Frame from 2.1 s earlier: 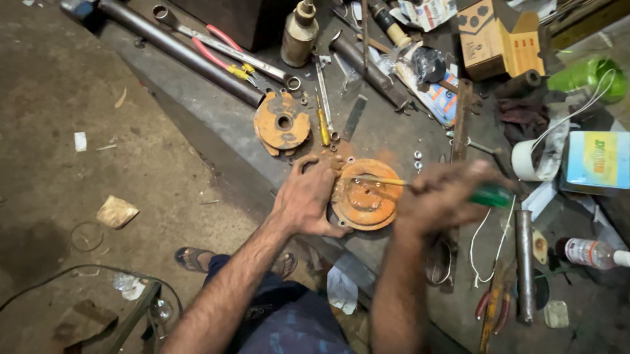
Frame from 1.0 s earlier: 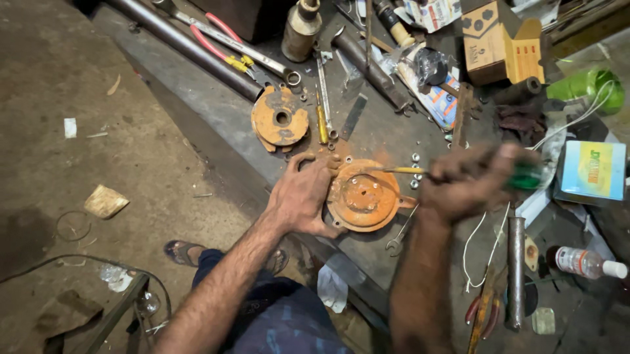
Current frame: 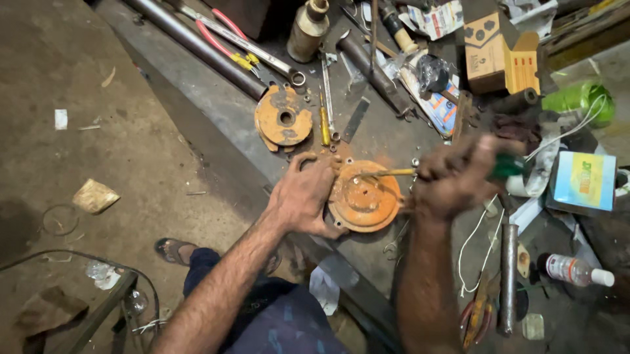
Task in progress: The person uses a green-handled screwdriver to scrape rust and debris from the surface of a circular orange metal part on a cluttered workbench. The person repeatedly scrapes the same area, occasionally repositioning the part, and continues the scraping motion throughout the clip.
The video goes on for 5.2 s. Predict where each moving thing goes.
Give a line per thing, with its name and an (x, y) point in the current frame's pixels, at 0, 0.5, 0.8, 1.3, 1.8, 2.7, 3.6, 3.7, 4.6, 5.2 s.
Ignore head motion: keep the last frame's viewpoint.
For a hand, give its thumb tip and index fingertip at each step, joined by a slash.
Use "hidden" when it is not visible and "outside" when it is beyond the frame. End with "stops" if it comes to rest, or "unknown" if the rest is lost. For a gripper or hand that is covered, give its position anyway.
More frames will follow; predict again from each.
green-handled screwdriver: (443, 170) (429, 166) (444, 175) (443, 195) (465, 232) (439, 214) (513, 284) (497, 275) (474, 247) (474, 247)
round rusty orange cover with lugs: (364, 197) (363, 196) (364, 195) (366, 192) (367, 194) (367, 187) (366, 203) (366, 203) (351, 196) (400, 202)
left hand: (340, 231)/(337, 169) (340, 231)/(338, 169) (339, 231)/(339, 166) (346, 228)/(335, 170) (343, 230)/(340, 175) (351, 226)/(338, 170) (322, 154)/(321, 155) (329, 154)/(321, 138) (175, 282)/(167, 284) (179, 247)/(171, 249)
right hand: (492, 143)/(493, 142) (484, 142)/(495, 140) (499, 153)/(504, 152) (458, 191)/(463, 192) (485, 243)/(485, 244) (464, 229)/(468, 236) (504, 263)/(527, 262) (492, 251)/(514, 247) (365, 223)/(357, 196) (430, 191)/(442, 182)

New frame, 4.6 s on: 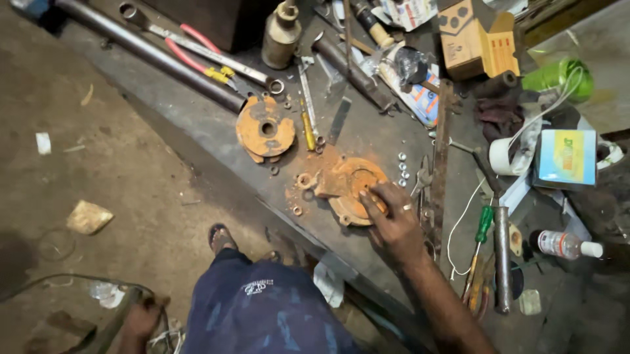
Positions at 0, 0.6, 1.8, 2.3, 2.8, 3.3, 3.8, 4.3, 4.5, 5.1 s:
round rusty orange cover with lugs: (355, 191) (401, 194) (391, 178) (375, 187) (382, 186) (382, 188) (377, 192) (364, 210) (367, 209) (380, 215)
left hand: (184, 280)/(175, 282) (184, 245)/(176, 248) (181, 239)/(173, 242) (202, 220)/(196, 212) (307, 204)/(317, 191) (336, 212)/(339, 201) (297, 164)/(299, 146) (305, 201)/(304, 186) (315, 200)/(310, 184) (357, 204)/(357, 182)
right hand: (370, 215)/(361, 191) (429, 182)/(441, 174) (416, 167)/(431, 158) (385, 208)/(389, 203) (391, 211)/(405, 197) (393, 212)/(407, 197) (386, 218)/(398, 203) (352, 247)/(364, 236) (357, 248)/(372, 237) (440, 267)/(448, 267)

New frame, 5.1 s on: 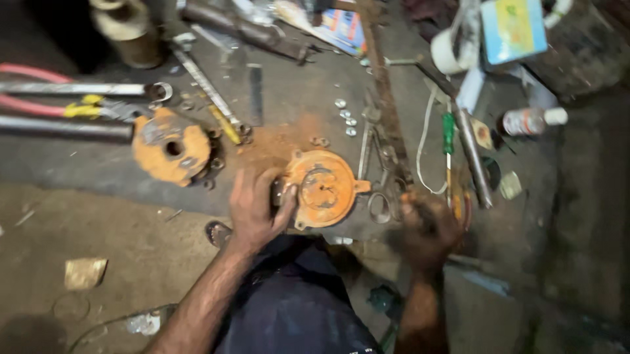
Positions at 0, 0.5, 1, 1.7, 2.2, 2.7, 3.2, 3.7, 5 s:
green-handled screwdriver: (449, 159) (449, 159) (466, 164) (446, 225) (415, 223) (378, 203) (386, 211) (388, 207) (432, 212)
round rusty orange cover with lugs: (320, 189) (319, 198) (318, 202) (308, 189) (305, 187) (303, 186) (306, 185) stops
left hand: (294, 187)/(281, 168) (286, 192)/(274, 176) (286, 193)/(274, 176) (285, 189)/(268, 161) (283, 188)/(268, 165) (284, 187)/(268, 165) (284, 187)/(270, 165) stops
right hand: (405, 205)/(412, 202) (454, 181)/(465, 171) (460, 154)/(478, 139) (473, 223)/(470, 205) (417, 218)/(470, 214) (401, 213)/(450, 218) (410, 233)/(453, 225) (433, 224)/(470, 225) (412, 196)/(465, 212)

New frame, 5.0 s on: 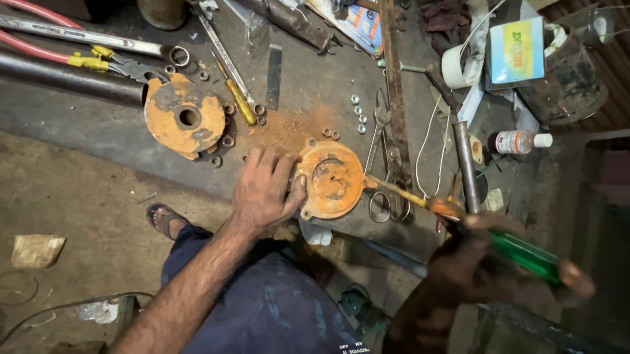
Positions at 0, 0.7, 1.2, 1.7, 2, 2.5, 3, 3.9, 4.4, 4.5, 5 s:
green-handled screwdriver: (463, 224) (465, 218) (419, 198) (429, 199) (425, 199) (455, 217) (410, 209) (440, 220) (443, 212) (408, 198) (446, 206)
right hand: (438, 206)/(493, 228) (443, 197)/(497, 211) (443, 198)/(505, 215) (442, 205)/(510, 221) (444, 201)/(517, 216) (466, 209)/(535, 229) (424, 218)/(477, 245) (460, 230)/(517, 252) (449, 205)/(492, 209) (438, 203)/(490, 215) (460, 205)/(516, 225)

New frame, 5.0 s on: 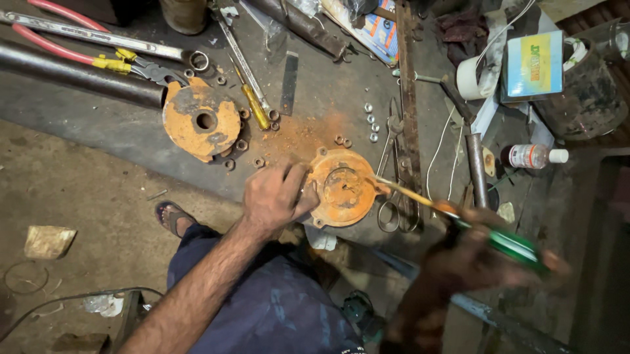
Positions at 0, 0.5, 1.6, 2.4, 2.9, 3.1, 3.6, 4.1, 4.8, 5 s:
green-handled screwdriver: (458, 219) (432, 206) (424, 215) (441, 228) (416, 215) (432, 223) (417, 217) (424, 213) (402, 196) (404, 192)
left hand: (312, 187)/(306, 167) (312, 185)/(306, 167) (313, 186)/(305, 167) (311, 186)/(301, 171) (309, 184)/(297, 171) stops
right hand: (473, 219)/(531, 242) (456, 219)/(524, 234) (451, 221)/(494, 234) (460, 243)/(518, 257) (444, 222)/(489, 235) (453, 228)/(485, 220) (436, 212)/(489, 229) (436, 207)/(517, 229) (410, 190)/(483, 198) (413, 186)/(482, 193)

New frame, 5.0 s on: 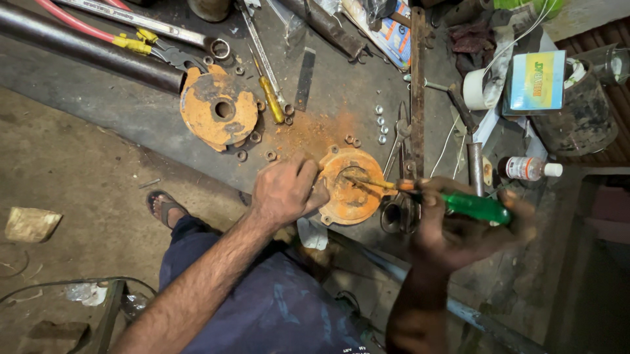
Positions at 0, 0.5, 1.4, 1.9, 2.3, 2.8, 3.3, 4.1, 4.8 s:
green-handled screwdriver: (425, 195) (428, 189) (443, 183) (432, 179) (438, 187) (465, 191) (434, 184) (419, 186) (431, 194)
right hand: (434, 190)/(505, 201) (438, 176)/(509, 182) (455, 177)/(533, 182) (441, 171)/(505, 178) (457, 177)/(526, 183) (464, 176)/(543, 188) (457, 183)/(535, 185) (438, 183)/(508, 189) (462, 191)/(531, 199)

